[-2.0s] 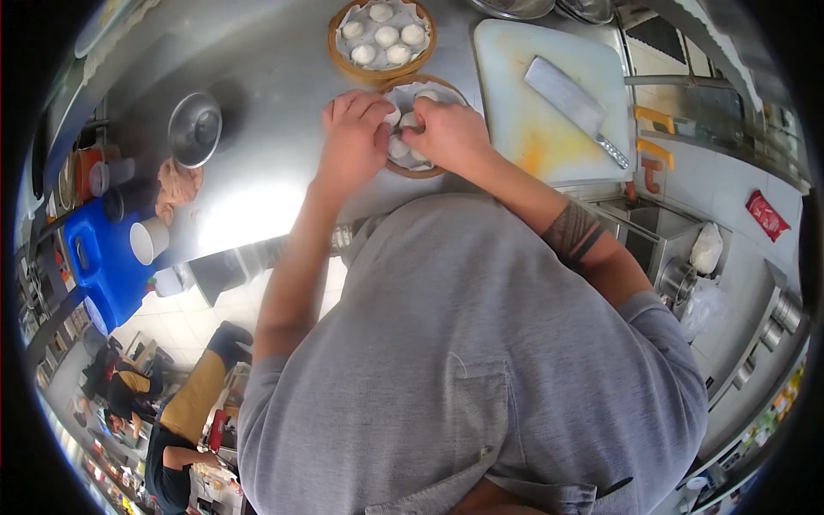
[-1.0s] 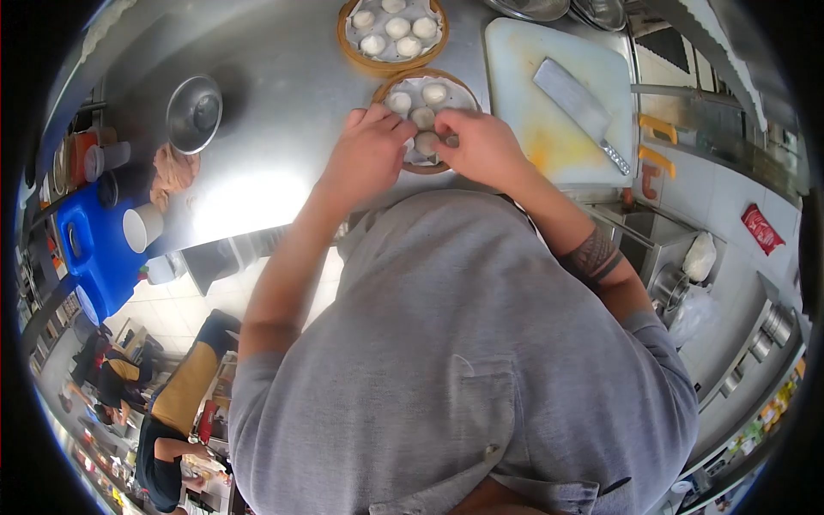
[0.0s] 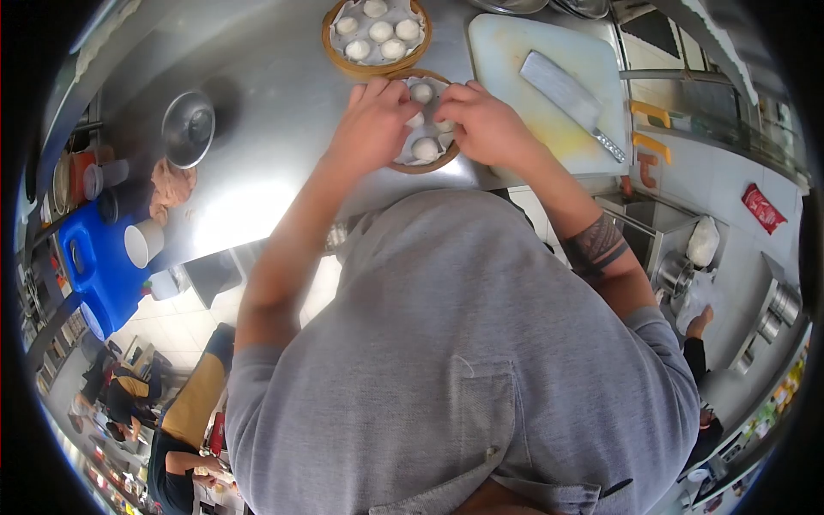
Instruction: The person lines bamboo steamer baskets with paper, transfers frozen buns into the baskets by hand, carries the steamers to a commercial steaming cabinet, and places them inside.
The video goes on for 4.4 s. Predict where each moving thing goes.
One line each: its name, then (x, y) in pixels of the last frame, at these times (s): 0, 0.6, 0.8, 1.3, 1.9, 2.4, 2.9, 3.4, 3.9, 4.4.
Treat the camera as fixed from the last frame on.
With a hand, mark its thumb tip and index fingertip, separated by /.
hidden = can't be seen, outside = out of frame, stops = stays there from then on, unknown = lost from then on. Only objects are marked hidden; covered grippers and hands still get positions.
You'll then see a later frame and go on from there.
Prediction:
bamboo steamer basket with buns: (417, 121) (417, 121) (417, 121) (417, 121) (417, 121) (412, 122) (410, 124) (559, 186) (683, 250) (711, 175)
bamboo steamer basket with buns: (377, 32) (377, 32) (377, 32) (377, 32) (377, 32) (373, 34) (376, 36) (583, 60) (725, 209) (737, 150)
left hand: (405, 125)/(419, 107) (404, 121)/(408, 98) (390, 111)/(394, 92) (409, 122)/(410, 103) (405, 124)/(395, 109) (374, 139)/(356, 136) (370, 143)/(355, 136) (435, 132)/(433, 130) (682, 183)/(679, 181) (708, 122)/(705, 120)
right hand: (463, 121)/(445, 116) (456, 136)/(452, 134) (451, 122)/(444, 110) (439, 102)/(417, 91) (437, 84)/(420, 67) (405, 83)/(389, 62) (403, 80)/(390, 63) (597, 136)/(585, 106) (703, 231)/(706, 218) (723, 165)/(724, 156)

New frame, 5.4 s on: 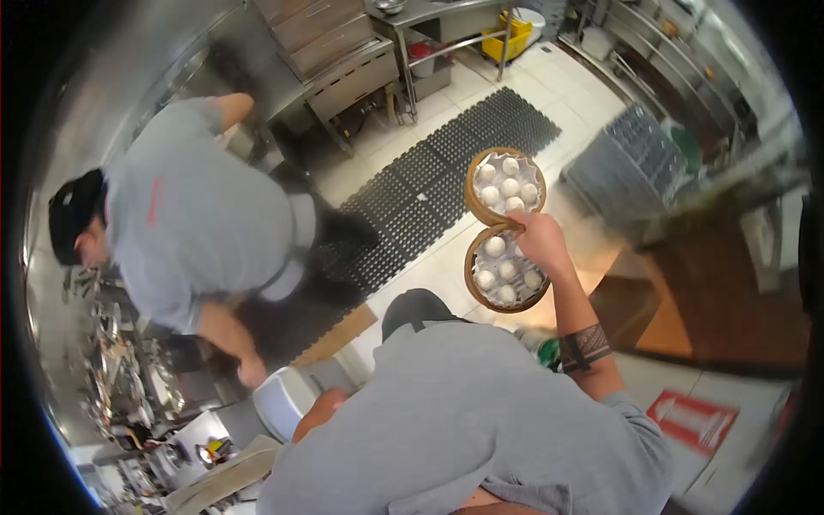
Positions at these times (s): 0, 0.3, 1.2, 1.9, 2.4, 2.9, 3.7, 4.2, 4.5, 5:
bamboo steamer basket with buns: (507, 269) (515, 120) outside outside outside outside hidden hidden hidden hidden
bamboo steamer basket with buns: (505, 187) (495, 57) outside outside outside outside hidden hidden hidden hidden
steel steamer cabinet drawer: (332, 49) (332, 49) (333, 31) (376, 49) (385, 40) (356, 33) (340, 32) stops
left hand: (346, 384)/(352, 379) (395, 291)/(395, 292) outside outside/(391, 5) outside/(385, 4) outside outside (513, 157)/(513, 163) (491, 182)/(490, 189) (458, 220)/(454, 228)
right hand: (521, 229)/(513, 213) (518, 93)/(511, 83) outside outside outside outside (450, 17)/(445, 20) (437, 36)/(434, 40) (435, 61)/(436, 63) (415, 74)/(414, 79)

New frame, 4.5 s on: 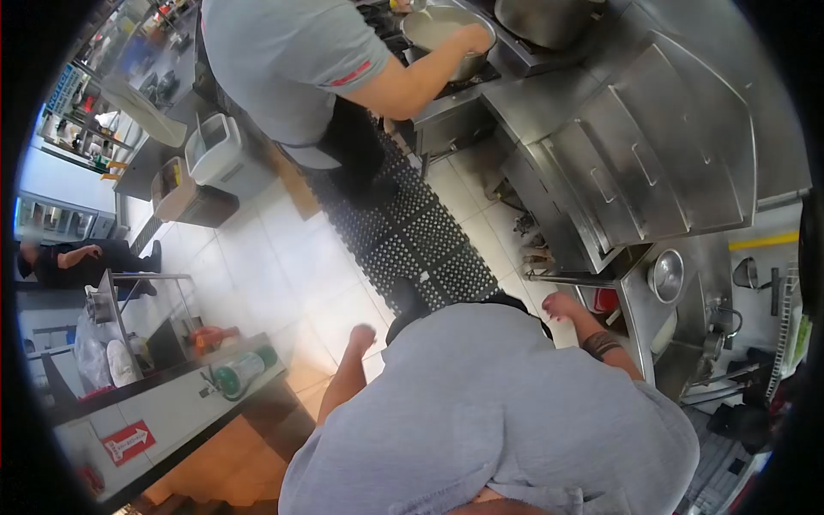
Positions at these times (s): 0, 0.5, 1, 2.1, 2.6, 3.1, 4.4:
left hand: (374, 340)/(367, 337) (338, 298)/(333, 293) (351, 244)/(347, 241) (330, 265)/(335, 260) (638, 189)/(654, 173) (668, 173)/(677, 160) (668, 178)/(679, 164)
right hand: (546, 308)/(545, 309) (517, 279)/(513, 277) (487, 199)/(485, 208) (493, 250)/(488, 251) (437, 198)/(419, 212) (487, 180)/(467, 196) (510, 162)/(493, 178)

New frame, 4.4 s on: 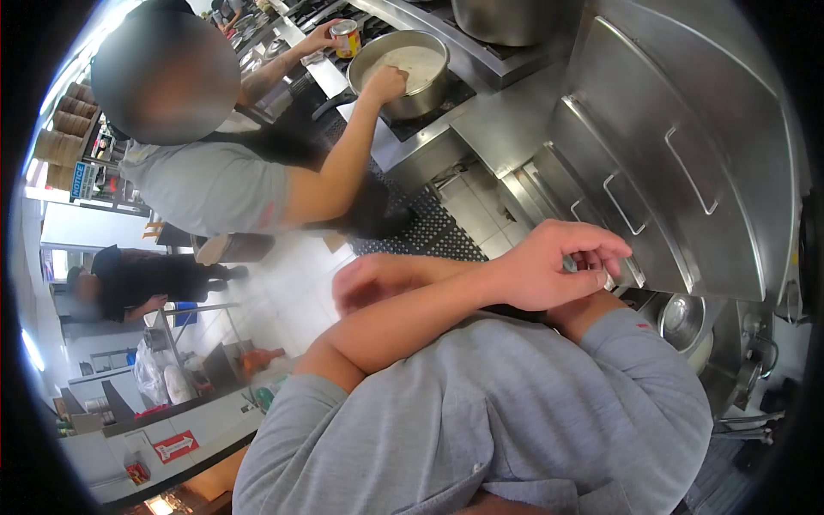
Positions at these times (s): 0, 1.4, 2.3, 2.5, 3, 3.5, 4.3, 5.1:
yellow-labelled tin can: (345, 39) (345, 39) (345, 39) (345, 39) (401, 91) (429, 141) (228, 250) (228, 134)
left hand: (601, 275)/(628, 249) (370, 318)/(373, 319) (364, 320)/(365, 314) (350, 312)/(351, 309) (328, 278)/(328, 276) (326, 311)/(327, 307) (248, 303)/(251, 298) (196, 284)/(201, 291)
right hand: (362, 285)/(353, 300) (494, 274)/(498, 277) (414, 201)/(413, 206) (401, 204)/(400, 207) (374, 121)/(401, 85) (402, 165)/(420, 136) (227, 266)/(229, 250) (227, 141)/(231, 128)

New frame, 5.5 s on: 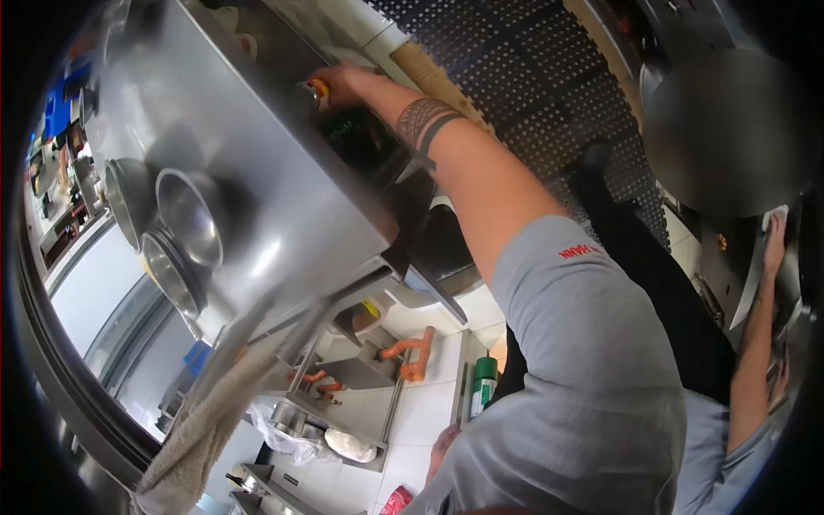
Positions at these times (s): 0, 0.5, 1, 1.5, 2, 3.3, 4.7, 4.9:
yellow-labelled tin can: (313, 94) (301, 118) hidden hidden hidden hidden hidden hidden
left hand: (459, 432)/(456, 423) (454, 424)/(455, 414) (449, 383)/(449, 367) (476, 378)/(480, 368) (576, 381)/(578, 372) (725, 440)/(727, 431) (709, 462)/(713, 448) (684, 406)/(680, 398)
right hand: (321, 103)/(309, 82) (330, 63)/(326, 50) (579, 258)/(578, 250) (606, 398)/(604, 394) (634, 397)/(633, 392) (710, 367)/(711, 363) stops

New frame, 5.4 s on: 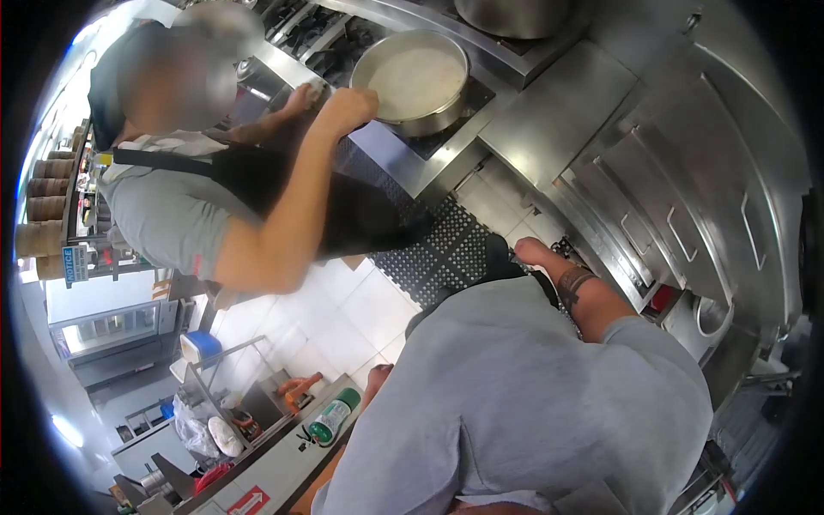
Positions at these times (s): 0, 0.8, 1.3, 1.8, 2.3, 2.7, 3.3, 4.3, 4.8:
left hand: (396, 361)/(392, 367) (403, 325)/(407, 321) (411, 342)/(410, 339) (433, 404)/(433, 398) (457, 366)/(451, 365) (519, 371)/(515, 368) (445, 394)/(446, 392) (318, 200)/(317, 193) (294, 63)/(285, 58)
right hand: (518, 252)/(520, 253) (538, 278)/(540, 274) (537, 315)/(538, 313) (576, 348)/(577, 344) (586, 356)/(582, 352) (621, 377)/(621, 377) (561, 318)/(556, 315) (465, 207)/(462, 205) (431, 306)/(436, 307)

